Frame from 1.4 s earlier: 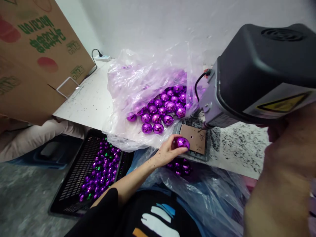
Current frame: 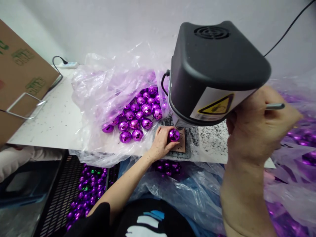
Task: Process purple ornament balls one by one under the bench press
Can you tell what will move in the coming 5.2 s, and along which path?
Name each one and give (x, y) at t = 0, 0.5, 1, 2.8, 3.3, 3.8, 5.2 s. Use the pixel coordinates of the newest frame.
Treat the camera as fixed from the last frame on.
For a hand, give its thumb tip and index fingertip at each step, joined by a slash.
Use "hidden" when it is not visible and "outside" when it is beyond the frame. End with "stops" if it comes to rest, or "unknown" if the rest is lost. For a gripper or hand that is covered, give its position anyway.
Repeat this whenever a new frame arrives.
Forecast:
press lever with red grip: (273, 107) (234, 151) (228, 154) hidden hidden (273, 96) (238, 150)
shiny purple ornament ball: (125, 137) (125, 137) (125, 137) (125, 137) (125, 137) (151, 137) (174, 135)
left hand: (178, 142)/(175, 129) (179, 142)/(176, 129) (176, 141)/(176, 131) (141, 137)/(138, 125) (103, 149)/(102, 143) (144, 134)/(151, 130) (179, 140)/(175, 130)
right hand: (253, 86)/(231, 111) (224, 131)/(213, 132) (218, 135)/(213, 143) (261, 81)/(236, 109) unknown

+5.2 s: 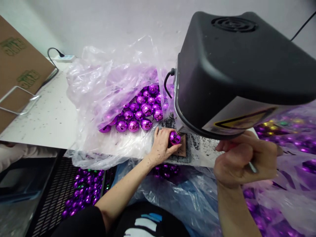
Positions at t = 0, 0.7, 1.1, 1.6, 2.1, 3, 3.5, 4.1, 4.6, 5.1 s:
press lever with red grip: (250, 165) (238, 166) (232, 163) (283, 148) (288, 141) (300, 129) (295, 135) (290, 143) (269, 159) (238, 165)
shiny purple ornament ball: (175, 138) (175, 138) (175, 138) (174, 139) (165, 182) hidden hidden hidden hidden hidden
shiny purple ornament ball: (146, 124) (146, 124) (146, 124) (146, 124) (146, 124) (163, 138) (171, 138) (175, 138) stops
left hand: (179, 143)/(176, 133) (179, 143)/(177, 135) (179, 143)/(175, 133) (180, 142)/(176, 132) (168, 161)/(163, 141) (164, 138)/(166, 128) (174, 143)/(171, 131) (179, 142)/(175, 132) stops
right hand: (235, 140)/(224, 137) (224, 147)/(219, 140) (216, 148)/(217, 139) (265, 126)/(234, 127) (285, 106)/(241, 117) (281, 104)/(240, 117) unknown

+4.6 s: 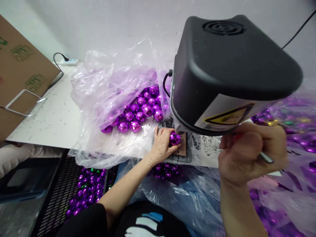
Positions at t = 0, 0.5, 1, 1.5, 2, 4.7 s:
press lever with red grip: (263, 155) (235, 162) (227, 161) (289, 131) (254, 124) (296, 89)
shiny purple ornament ball: (175, 138) (176, 138) (175, 138) (174, 139) (159, 181) hidden
shiny purple ornament ball: (135, 126) (135, 126) (135, 126) (135, 126) (135, 126) (175, 138)
left hand: (179, 143)/(176, 132) (179, 143)/(176, 132) (179, 143)/(176, 132) (178, 144)/(175, 132) (148, 141)/(147, 130) (180, 143)/(176, 132)
right hand: (242, 134)/(227, 131) (222, 143)/(214, 139) (215, 145)/(211, 140) (270, 111)/(236, 117) (270, 111)/(238, 117) (261, 81)/(248, 108)

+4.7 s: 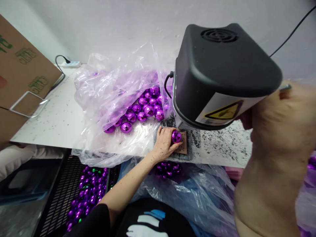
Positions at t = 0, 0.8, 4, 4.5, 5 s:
press lever with red grip: (284, 88) (235, 156) hidden hidden hidden
shiny purple ornament ball: (126, 128) (126, 128) (174, 136) stops
right hand: (255, 81)/(244, 106) (221, 136)/(216, 141) (258, 63)/(233, 92) unknown

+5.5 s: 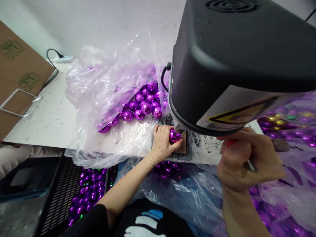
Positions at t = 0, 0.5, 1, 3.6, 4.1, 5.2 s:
press lever with red grip: (248, 163) (237, 163) (230, 160) (251, 128) (255, 125) (301, 135)
shiny purple ornament ball: hidden hidden hidden hidden (138, 111) (152, 141)
left hand: (179, 139)/(175, 131) (180, 138)/(175, 132) (179, 138)/(175, 130) (147, 111)/(143, 106) (132, 108)/(140, 102) (147, 134)/(160, 137)
right hand: (234, 139)/(221, 135) (226, 144)/(216, 136) (220, 145)/(213, 138) (273, 114)/(236, 118) (275, 110)/(236, 117) (280, 103)/(237, 116)

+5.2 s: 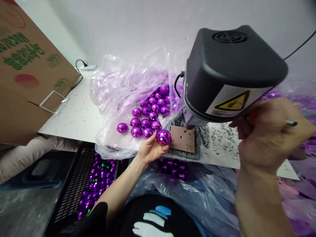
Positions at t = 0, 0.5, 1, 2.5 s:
press lever with red grip: (288, 123) hidden hidden (291, 72)
shiny purple ornament ball: (148, 133) (148, 133) (148, 131) (184, 135)
left hand: (160, 131)/(170, 134) (88, 166)/(84, 165) (146, 135)/(151, 127) (187, 141)/(184, 128)

